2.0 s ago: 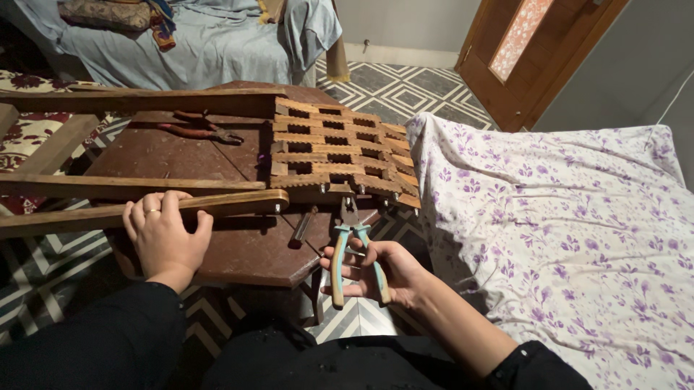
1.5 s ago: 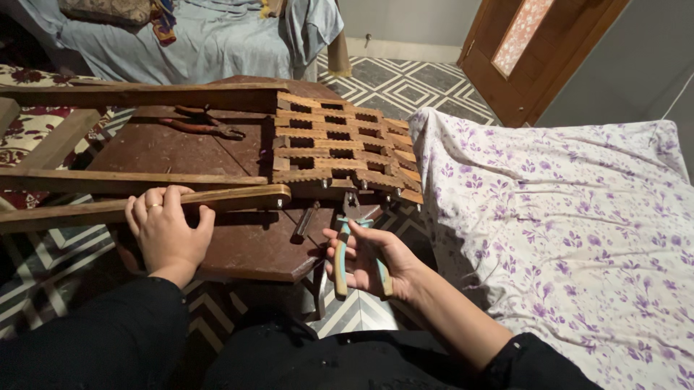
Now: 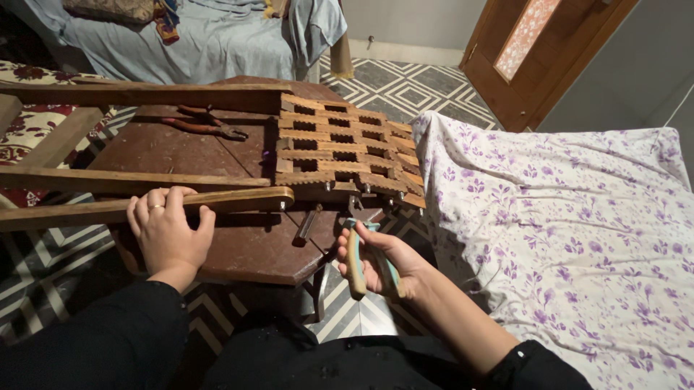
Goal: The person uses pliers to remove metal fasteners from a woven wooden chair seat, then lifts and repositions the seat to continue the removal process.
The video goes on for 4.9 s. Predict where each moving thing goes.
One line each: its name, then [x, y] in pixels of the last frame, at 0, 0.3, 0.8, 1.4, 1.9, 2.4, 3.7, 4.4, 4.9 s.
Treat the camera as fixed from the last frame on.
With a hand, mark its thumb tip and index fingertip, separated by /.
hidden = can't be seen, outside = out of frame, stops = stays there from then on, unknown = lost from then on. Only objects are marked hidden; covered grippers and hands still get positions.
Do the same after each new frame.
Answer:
pliers with light blue and tan handles: [363, 241] [364, 233] [364, 237] [359, 239] [360, 241] [377, 244] [364, 229] [373, 229] [372, 230]
right hand: [361, 221]/[349, 232] [350, 245]/[353, 255] [362, 216]/[337, 223] [354, 224]/[323, 229] [347, 222]/[331, 233] [364, 226]/[341, 245] [368, 226]/[342, 231] [378, 217]/[344, 212] [377, 220]/[345, 211]

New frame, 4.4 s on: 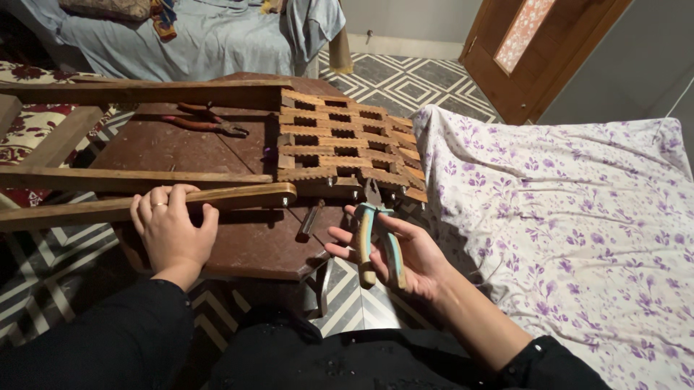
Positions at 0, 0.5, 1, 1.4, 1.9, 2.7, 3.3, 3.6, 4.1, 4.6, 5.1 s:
right hand: [381, 213]/[347, 208] [381, 216]/[348, 207] [376, 250]/[351, 208] [372, 230]/[348, 207] [376, 234]/[349, 208] [367, 252]/[349, 215] [388, 244]/[350, 220] [391, 246]/[350, 217] [386, 247]/[350, 214] [389, 245]/[350, 214] [381, 242]/[347, 218]

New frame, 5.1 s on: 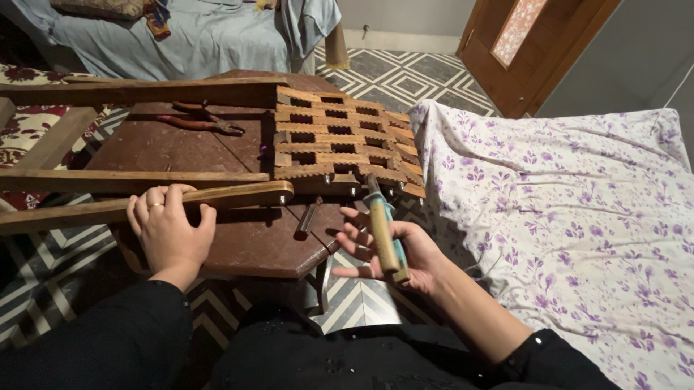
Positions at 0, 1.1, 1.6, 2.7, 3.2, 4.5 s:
right hand: [377, 236]/[344, 213] [372, 225]/[347, 224] [374, 216]/[350, 223] [372, 225]/[362, 237] [370, 219]/[355, 233] [372, 217]/[351, 223]

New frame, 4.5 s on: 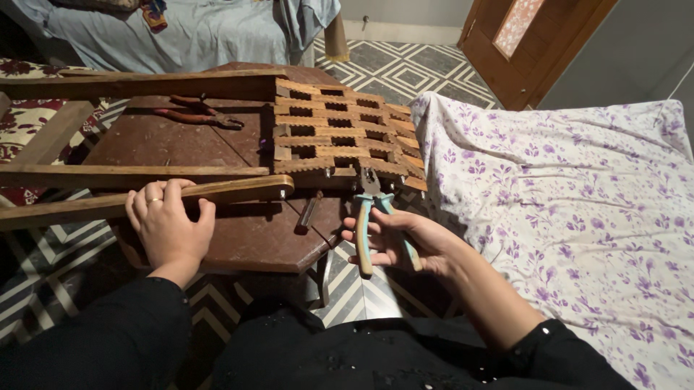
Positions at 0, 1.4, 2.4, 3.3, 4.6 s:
right hand: [378, 210]/[357, 216] [368, 214]/[347, 225] [380, 208]/[358, 224] [370, 209]/[350, 219] [365, 232]/[351, 214]

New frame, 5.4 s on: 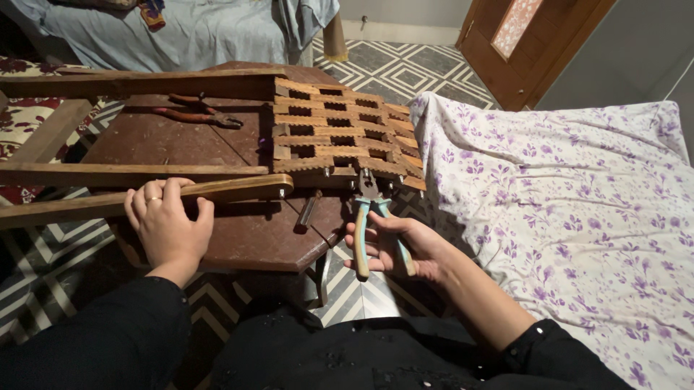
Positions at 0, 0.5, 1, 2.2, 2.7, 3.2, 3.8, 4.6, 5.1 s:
pliers with light blue and tan handles: [375, 217] [387, 207] [372, 223] [384, 218] [378, 222] [380, 221] [381, 219] [383, 221] [389, 212]
right hand: [375, 213]/[361, 221] [376, 227]/[386, 212] [371, 226]/[360, 219] [380, 222]/[363, 210] [371, 237]/[360, 213] [377, 218]/[356, 219] [380, 214]/[373, 221] [376, 207]/[368, 219] [366, 223]/[372, 241]

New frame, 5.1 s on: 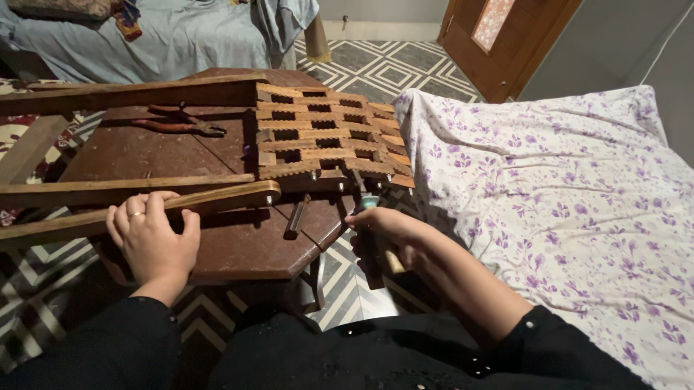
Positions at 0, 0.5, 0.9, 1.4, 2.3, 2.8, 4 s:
pliers with light blue and tan handles: [373, 212] [368, 214] [389, 230] [400, 223] [408, 231] [404, 229] [391, 222]
left hand: [187, 212]/[173, 206] [183, 214]/[168, 206] [181, 214]/[166, 208] [172, 218]/[155, 209] [358, 174]/[354, 139] [361, 177]/[353, 142] [343, 199]/[352, 145]
right hand: [351, 225]/[358, 242] [350, 230]/[353, 236] [390, 239]/[352, 229] [414, 224]/[358, 219] [425, 235]/[362, 233] [419, 233]/[357, 227] [387, 235]/[387, 239]

